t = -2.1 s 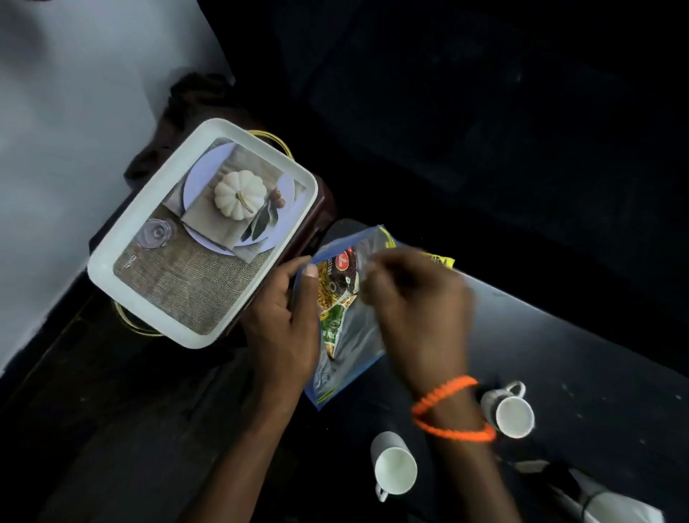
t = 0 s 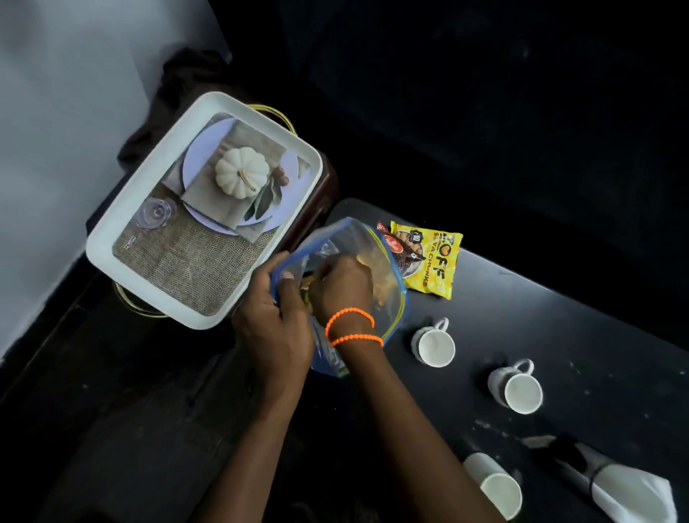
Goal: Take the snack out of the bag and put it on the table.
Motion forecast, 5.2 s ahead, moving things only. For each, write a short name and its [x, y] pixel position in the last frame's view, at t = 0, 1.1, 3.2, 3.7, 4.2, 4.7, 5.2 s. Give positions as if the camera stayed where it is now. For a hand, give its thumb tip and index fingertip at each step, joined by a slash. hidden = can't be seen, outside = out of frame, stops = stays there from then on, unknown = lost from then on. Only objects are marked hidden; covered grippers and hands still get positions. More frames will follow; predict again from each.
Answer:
clear zip bag with blue seal: [344, 291] [357, 309] [362, 286] [491, 293] outside outside outside
small green and white packet: [309, 289] [319, 283] hidden [358, 299] stops
left hand: [281, 278]/[283, 255] [292, 280]/[302, 263] [356, 281]/[379, 300] [493, 270]/[514, 262] outside outside outside
right hand: [319, 278]/[316, 279] [302, 288]/[325, 290] [366, 310]/[366, 273] [510, 298]/[514, 282] outside outside outside

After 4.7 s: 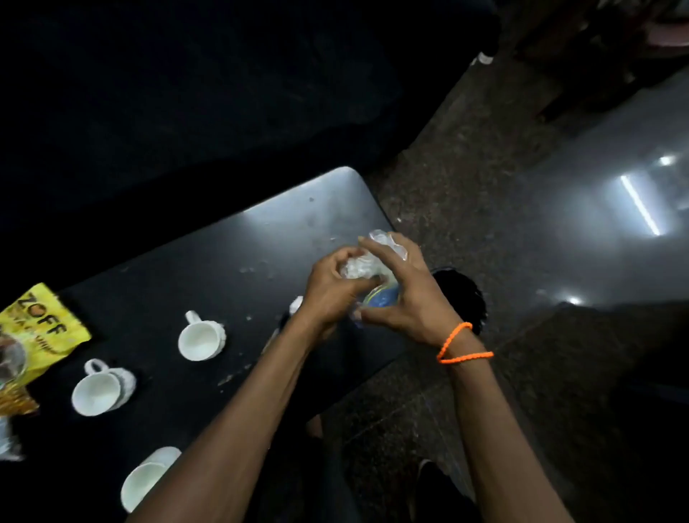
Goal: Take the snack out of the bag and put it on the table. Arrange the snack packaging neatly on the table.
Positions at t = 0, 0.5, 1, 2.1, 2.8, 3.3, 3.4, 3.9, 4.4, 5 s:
clear zip bag with blue seal: [374, 275] [491, 300] hidden hidden hidden hidden hidden hidden hidden hidden
yellow Zoff soya chunks packet: [32, 334] [32, 334] [32, 334] [55, 311] [129, 301] [115, 299] stops
brown Haldiram's mixture packet: [11, 390] [11, 390] [11, 390] outside outside outside outside outside outside outside
left hand: [379, 282]/[370, 258] [410, 252]/[407, 243] [298, 236]/[300, 228] outside [127, 314]/[121, 270] outside outside outside outside [8, 367]/outside
right hand: [363, 318]/[360, 248] [466, 329]/[481, 279] [423, 276]/[446, 237] [67, 308]/[76, 302] [135, 310]/[127, 286] [56, 331]/[65, 308] [8, 368]/[37, 337] [9, 352]/[8, 302] outside/[4, 321] [10, 352]/outside

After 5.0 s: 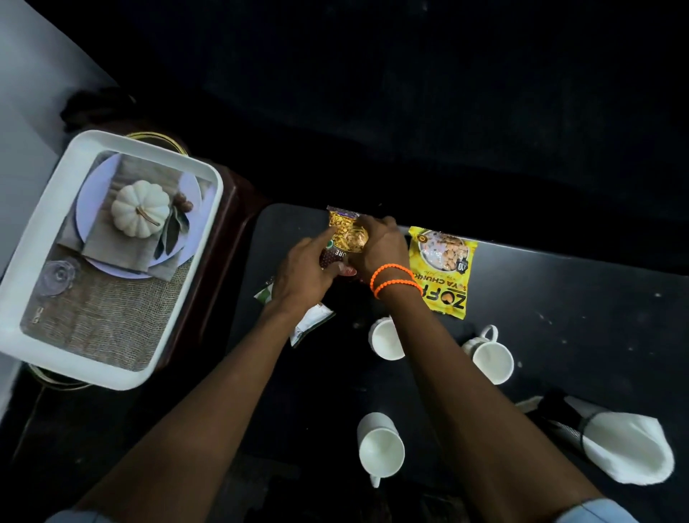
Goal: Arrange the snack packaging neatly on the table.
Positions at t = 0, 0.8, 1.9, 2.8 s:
small green and white packet: [301, 315] [285, 309] [563, 287] [541, 293]
left hand: [343, 265]/[330, 224] [277, 300]/[256, 296] [541, 263]/[529, 258] [530, 295]/[535, 265]
right hand: [352, 255]/[361, 219] [288, 319]/[302, 287] [555, 304]/[569, 283] [534, 310]/[548, 273]

